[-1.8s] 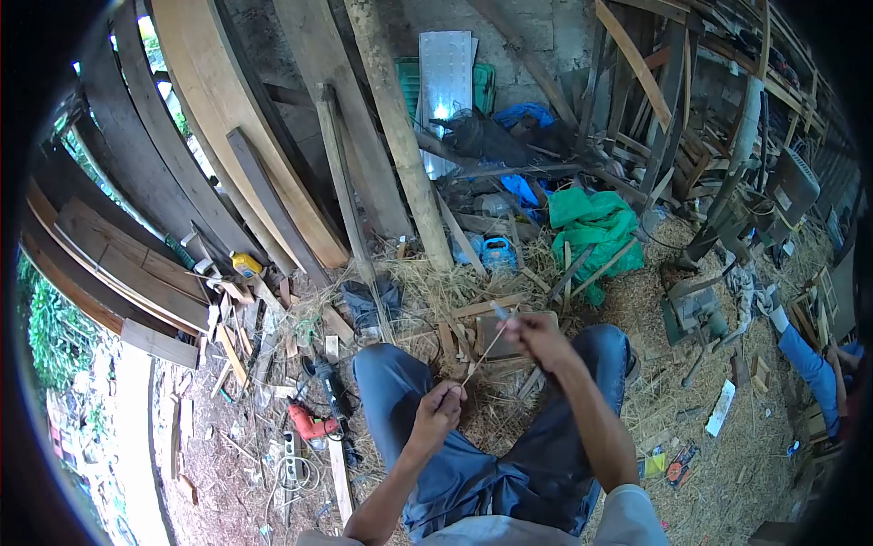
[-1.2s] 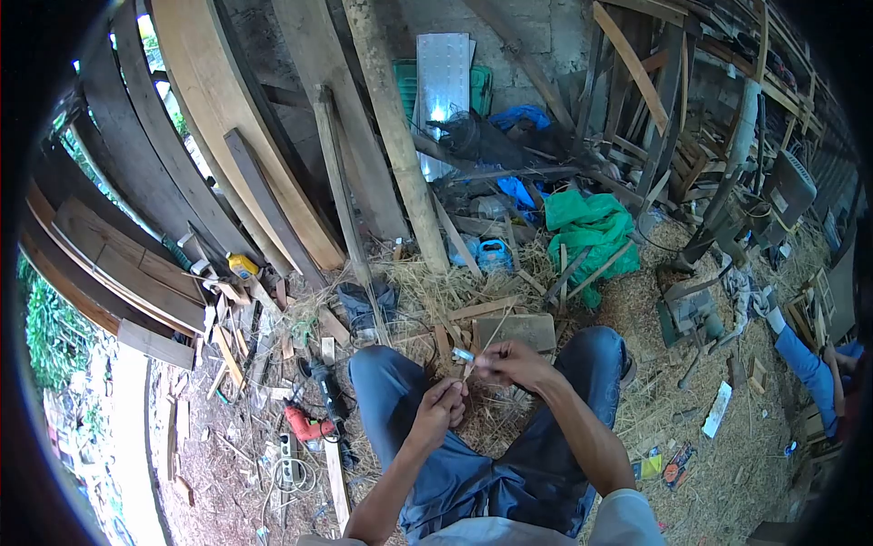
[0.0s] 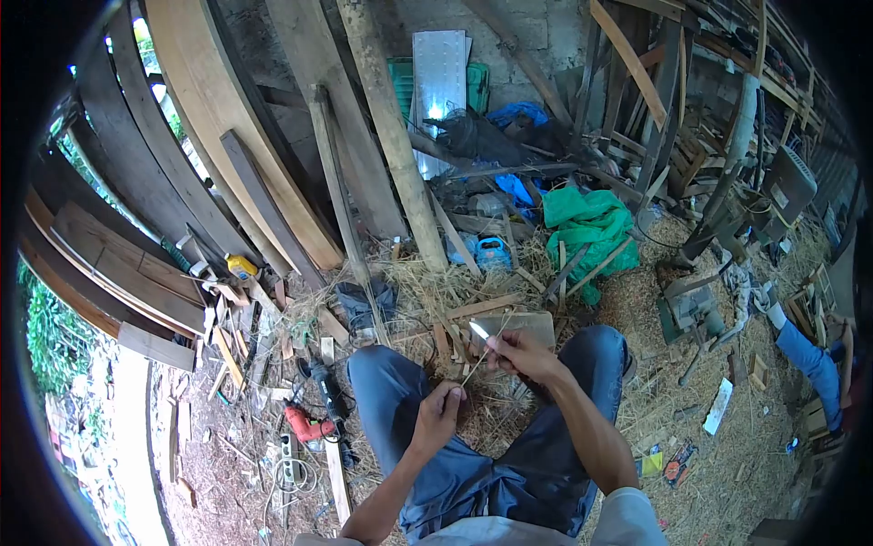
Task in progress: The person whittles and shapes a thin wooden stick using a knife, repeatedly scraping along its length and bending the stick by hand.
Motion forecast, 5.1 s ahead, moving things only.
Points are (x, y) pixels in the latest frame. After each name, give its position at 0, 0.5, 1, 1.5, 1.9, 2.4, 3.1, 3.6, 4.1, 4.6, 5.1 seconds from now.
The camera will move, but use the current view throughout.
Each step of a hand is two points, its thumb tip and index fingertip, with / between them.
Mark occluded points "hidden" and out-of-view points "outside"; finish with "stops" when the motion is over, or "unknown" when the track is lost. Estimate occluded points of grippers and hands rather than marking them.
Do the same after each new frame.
thin wooden stick: (482, 358) (458, 360) (472, 369) (475, 355) (478, 354) (467, 345) (490, 359) (490, 353) (483, 354) (497, 357) (464, 346)
knife with dark handle: (494, 344) (480, 358) (502, 336) (519, 316) (508, 320) (485, 355) (500, 333) (489, 362) (519, 313) (512, 319) (512, 329)
left hand: (457, 389)/(460, 396) (446, 386)/(454, 392) (444, 402)/(449, 402) (444, 402)/(448, 403) (468, 381)/(472, 388) (462, 372)/(471, 376) (483, 389)/(487, 397) (478, 387)/(482, 394) (474, 393)/(478, 400) (479, 388)/(482, 396) (455, 372)/(467, 374)
right hand: (489, 339)/(492, 359) (483, 353)/(469, 353) (504, 331)/(493, 342) (514, 316)/(505, 319) (491, 330)/(492, 342) (485, 355)/(484, 338) (494, 338)/(499, 338) (494, 351)/(496, 349) (522, 314)/(528, 319) (504, 325)/(513, 330) (510, 340)/(516, 335)

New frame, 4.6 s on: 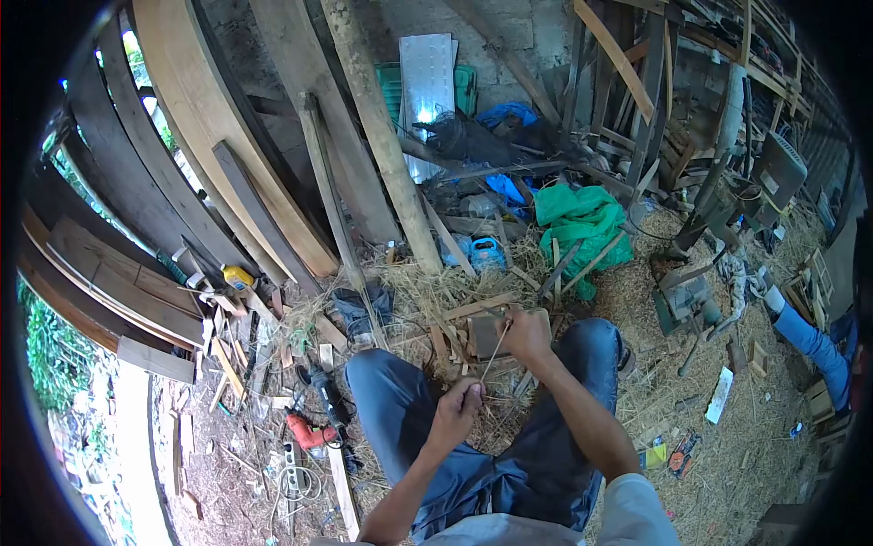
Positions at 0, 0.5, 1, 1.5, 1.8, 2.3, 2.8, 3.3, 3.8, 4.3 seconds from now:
thin wooden stick: (494, 354) (460, 344) (443, 355) (447, 357) (450, 357) (449, 352) (447, 357) (450, 361) (451, 357) (451, 375)
knife with dark handle: (507, 317) (507, 326) (492, 327) (455, 348) (457, 350) (468, 344) (453, 360) (460, 356) (458, 362) (490, 307)
left hand: (477, 386)/(481, 393) (452, 370)/(464, 372) (441, 365)/(453, 363) (444, 357)/(449, 341) (448, 364)/(455, 351) (443, 369)/(448, 351) (446, 370)/(448, 345) (446, 370)/(452, 346) (448, 374)/(452, 347) (447, 380)/(452, 353)
right hand: (499, 323)/(509, 327) (507, 337)/(513, 332) (499, 327)/(498, 308) (473, 350)/(471, 335) (475, 350)/(476, 336) (482, 342)/(484, 331) (472, 361)/(474, 346) (478, 356)/(480, 341) (475, 361)/(478, 349) (501, 318)/(506, 306)

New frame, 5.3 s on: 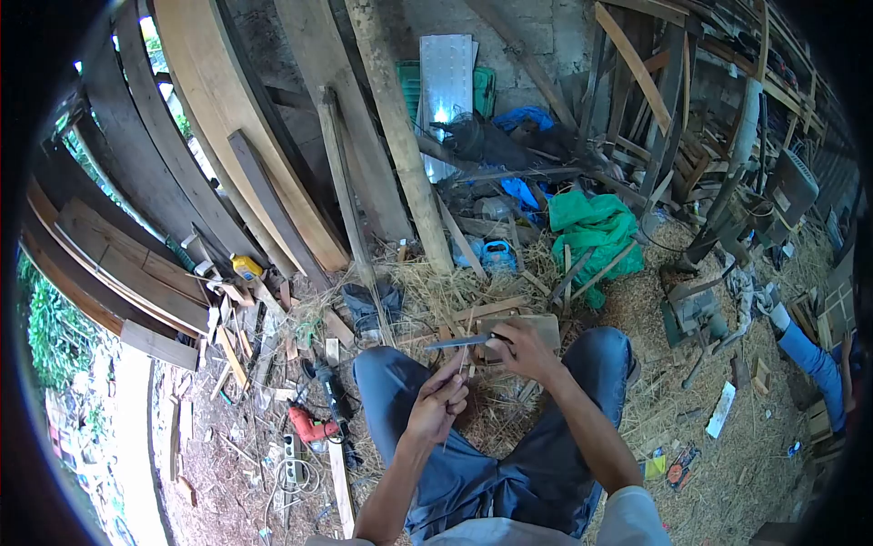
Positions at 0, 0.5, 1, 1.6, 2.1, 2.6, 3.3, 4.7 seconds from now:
thin wooden stick: (458, 374) (458, 367) (465, 364) (464, 356) (465, 356) (464, 355) (465, 362) (458, 376)
knife with dark handle: (477, 339) (482, 334) (505, 315) (474, 349) (472, 355) (466, 359) (478, 341) (477, 350)
right hand: (489, 348)/(492, 340) (495, 341)/(498, 334) (513, 313)/(516, 310) (488, 353)/(489, 341) (487, 356)/(491, 342) (485, 356)/(488, 342) (497, 337)/(500, 326) (491, 358)/(494, 347)

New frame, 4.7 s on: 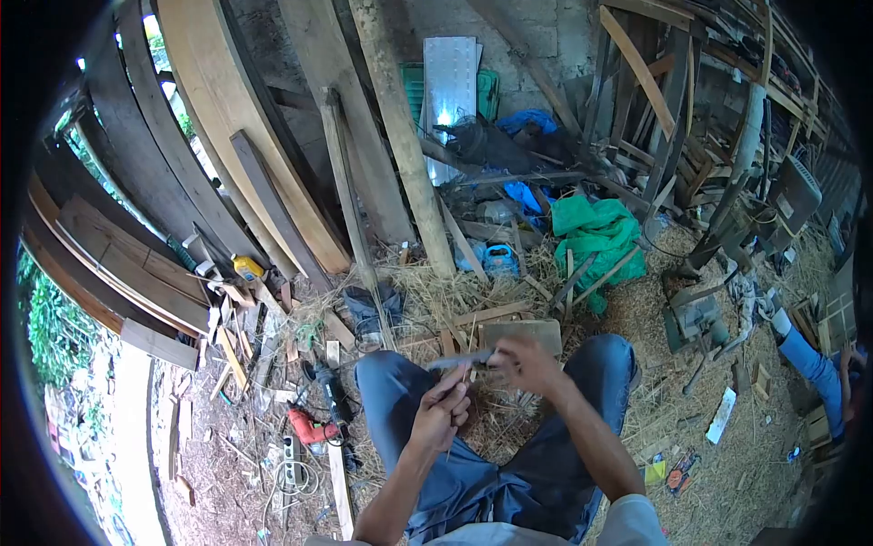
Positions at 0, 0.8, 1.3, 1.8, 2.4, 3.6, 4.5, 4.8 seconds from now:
thin wooden stick: (460, 382) (467, 378) (466, 379) (475, 390) (454, 375) (439, 354) (462, 371) (473, 363)
knife with dark handle: (479, 356) (472, 360) (476, 346) (503, 310) (498, 330) (518, 322) (485, 323) (491, 313)
left hand: (465, 389)/(466, 366) (464, 383)/(468, 361) (467, 392)/(471, 369) (472, 404)/(478, 378) (452, 382)/(459, 351) (442, 361)/(445, 345) (450, 404)/(452, 393) (470, 394)/(472, 368)
right hand: (493, 364)/(497, 354) (487, 361)/(491, 349) (492, 349)/(496, 340) (498, 339)/(494, 342) (499, 336)/(500, 321) (505, 334)/(510, 330) (487, 330)/(486, 313) (498, 332)/(495, 306)

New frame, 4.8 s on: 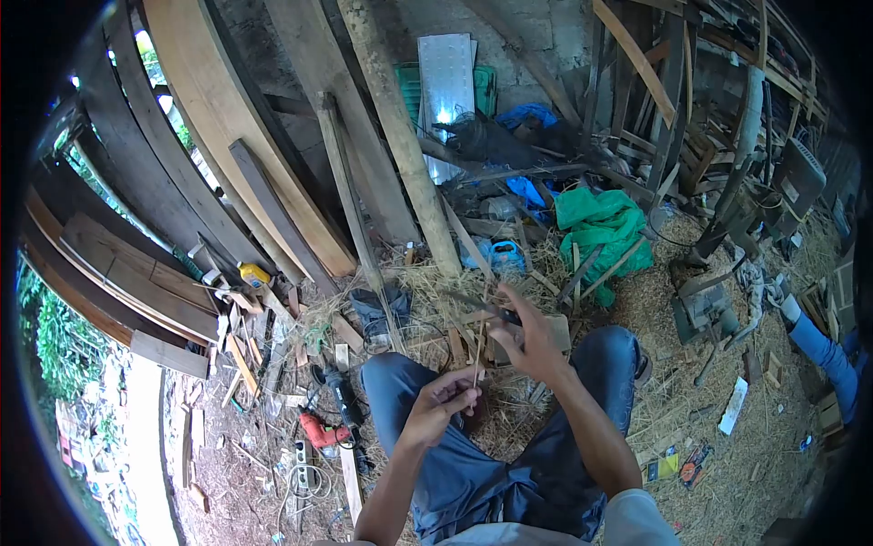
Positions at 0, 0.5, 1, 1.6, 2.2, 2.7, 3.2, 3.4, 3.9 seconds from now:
thin wooden stick: (477, 363) (479, 355) (475, 341) (476, 354) (482, 356) (488, 369) (479, 343) (480, 343) (468, 347)
knife with dark handle: (494, 311) (487, 333) (475, 355) (480, 349) (505, 313) (515, 304) (480, 351) (487, 340) (527, 315)
left hand: (476, 394)/(477, 368) (476, 395)/(479, 367) (469, 392)/(469, 358) (473, 415)/(471, 365) (475, 432)/(477, 378) (489, 399)/(490, 365) (470, 375)/(475, 353) (470, 373)/(476, 349) (458, 381)/(466, 357)
right hand: (501, 330)/(497, 305) (503, 339)/(499, 321) (497, 352)/(491, 336) (493, 355)/(489, 339) (520, 320)/(517, 308) (499, 335)/(495, 335) (504, 354)/(495, 338) (510, 343)/(505, 328) (536, 310)/(534, 313)

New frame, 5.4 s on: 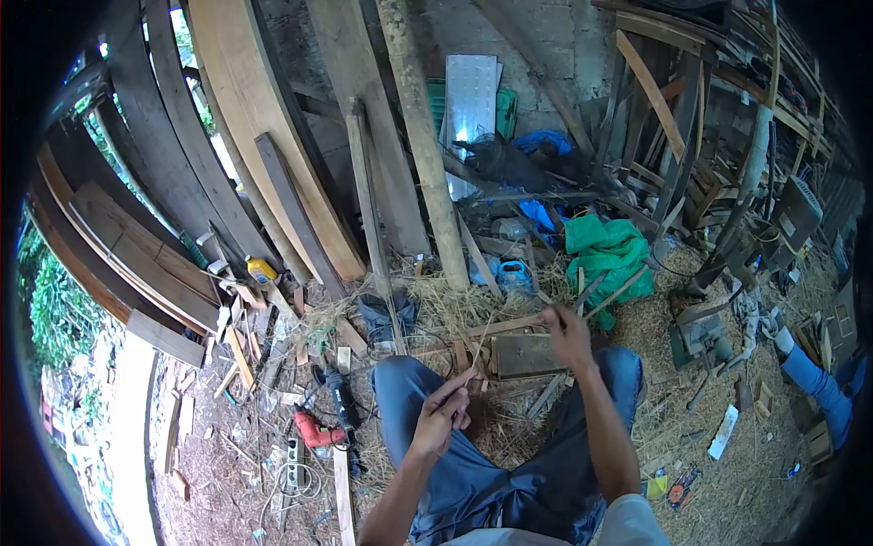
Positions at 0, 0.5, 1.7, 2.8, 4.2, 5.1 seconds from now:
thin wooden stick: (475, 360) (488, 358) (491, 357) (508, 362) (509, 372) (495, 365)
knife with dark handle: (551, 307) (499, 353) (517, 331) (496, 377) (560, 325) (577, 328)
left hand: (465, 392)/(473, 373) (478, 383)/(482, 366) (486, 373)/(492, 363) (494, 395)/(495, 392) (488, 411)/(487, 409) (477, 406)/(475, 406)
right hand: (548, 315)/(549, 313) (517, 349)/(520, 339) (532, 337)/(532, 326) (504, 376)/(497, 386) (560, 324)/(551, 330) (576, 309)/(561, 318)

